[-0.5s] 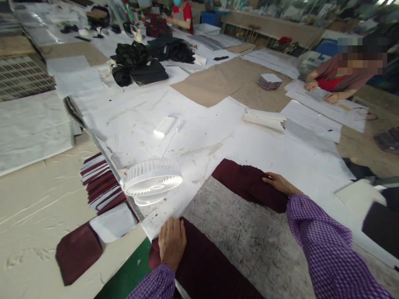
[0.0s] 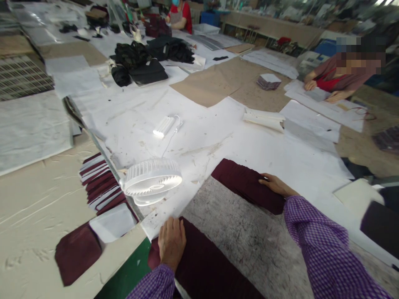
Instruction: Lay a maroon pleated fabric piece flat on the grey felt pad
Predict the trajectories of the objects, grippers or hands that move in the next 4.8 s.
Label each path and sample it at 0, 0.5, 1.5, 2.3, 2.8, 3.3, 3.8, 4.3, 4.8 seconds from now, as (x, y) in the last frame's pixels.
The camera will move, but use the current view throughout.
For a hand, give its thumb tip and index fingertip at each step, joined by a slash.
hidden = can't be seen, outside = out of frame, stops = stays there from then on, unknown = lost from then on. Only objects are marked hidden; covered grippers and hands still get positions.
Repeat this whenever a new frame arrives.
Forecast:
right hand: (257, 179)/(255, 178) (257, 180)/(255, 177) (250, 179)/(247, 173) (236, 188)/(233, 184) (239, 191)/(238, 187) (235, 186)/(232, 182) (241, 188)/(239, 186) (257, 203)/(253, 199) (261, 203)/(261, 202)

